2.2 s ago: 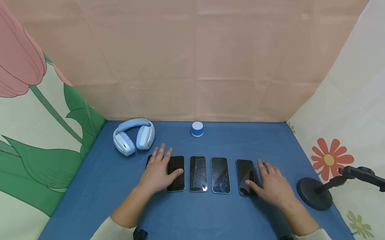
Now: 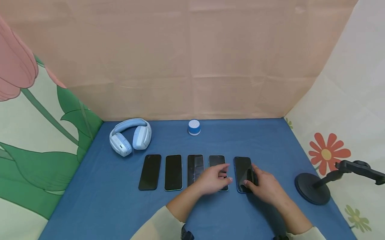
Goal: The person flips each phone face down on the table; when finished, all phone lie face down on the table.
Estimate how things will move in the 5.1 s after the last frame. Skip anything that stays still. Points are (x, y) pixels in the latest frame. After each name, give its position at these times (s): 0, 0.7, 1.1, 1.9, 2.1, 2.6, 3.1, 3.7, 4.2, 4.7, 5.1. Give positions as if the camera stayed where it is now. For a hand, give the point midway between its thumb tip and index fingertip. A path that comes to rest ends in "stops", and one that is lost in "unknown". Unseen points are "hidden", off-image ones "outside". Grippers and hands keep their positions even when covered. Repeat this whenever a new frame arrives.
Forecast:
blue smartphone: (244, 175) (244, 175) (244, 175) (244, 174) (244, 173) (243, 171) (240, 169) (236, 169) (233, 169) (231, 170) (230, 171)
left hand: (228, 171) (235, 174) (237, 177) (237, 178) (238, 178) (237, 177) (236, 174) (233, 170) (231, 170) (229, 170) (226, 171)
right hand: (246, 173) (246, 173) (246, 173) (246, 172) (246, 170) (246, 167) (243, 166) (236, 167) stops

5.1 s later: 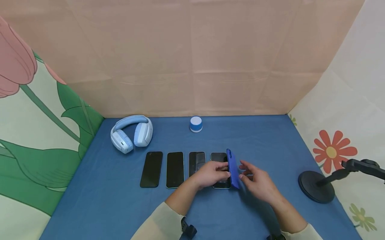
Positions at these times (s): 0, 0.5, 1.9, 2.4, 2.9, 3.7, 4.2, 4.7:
blue smartphone: (233, 169) (233, 170) (243, 170) (246, 169) (246, 170) (245, 171) (245, 171) (244, 168)
left hand: (228, 169) (226, 171) (236, 173) (239, 172) (238, 176) (238, 176) (238, 175) (234, 172)
right hand: (238, 168) (238, 170) (248, 171) (251, 171) (251, 171) (250, 170) (250, 170) (247, 169)

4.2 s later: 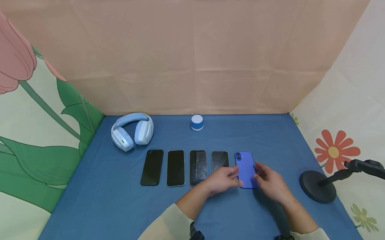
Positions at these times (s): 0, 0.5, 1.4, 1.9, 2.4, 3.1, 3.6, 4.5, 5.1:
left hand: (239, 175) (235, 171) (225, 166) (218, 164) (215, 165) (213, 167) (210, 166) (209, 163) (211, 162)
right hand: (251, 169) (249, 169) (237, 166) (230, 166) (227, 167) (225, 168) (225, 167) (225, 168) (222, 168)

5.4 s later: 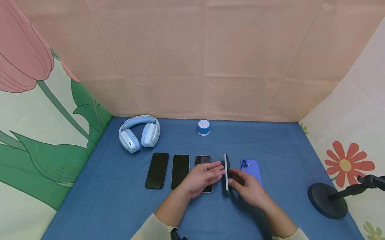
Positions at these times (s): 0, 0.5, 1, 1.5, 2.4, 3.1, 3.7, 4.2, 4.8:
left hand: (218, 167) (221, 167) (222, 168) (225, 171) (224, 174) unknown
right hand: (226, 174) (227, 173) (228, 173) (232, 173) (240, 176) (239, 177) (236, 176) stops

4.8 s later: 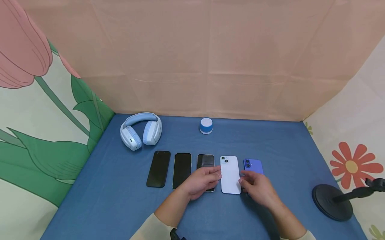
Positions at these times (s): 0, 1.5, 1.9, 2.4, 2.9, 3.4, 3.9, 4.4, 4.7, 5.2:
right hand: (237, 177) (231, 175) (227, 174) (221, 173) (215, 174) (211, 175) (210, 175) (211, 173) (210, 171) (207, 171)

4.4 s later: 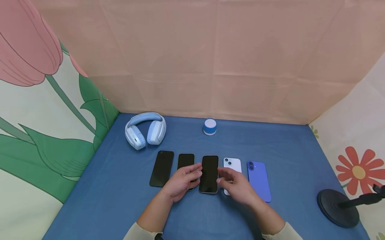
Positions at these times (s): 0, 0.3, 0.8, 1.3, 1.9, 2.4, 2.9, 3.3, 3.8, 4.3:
pink smartphone: (209, 175) (209, 173) (207, 172) (204, 170) (199, 170) (196, 171) (196, 171) (200, 171) (206, 171) (210, 171)
left hand: (199, 168) (199, 168) (200, 169) (198, 168) (195, 168) (191, 168) (190, 168) (194, 169) (199, 170) (203, 170)
right hand: (214, 175) (214, 173) (211, 172) (205, 173) (200, 178) (201, 180) (202, 180) (205, 179) unknown

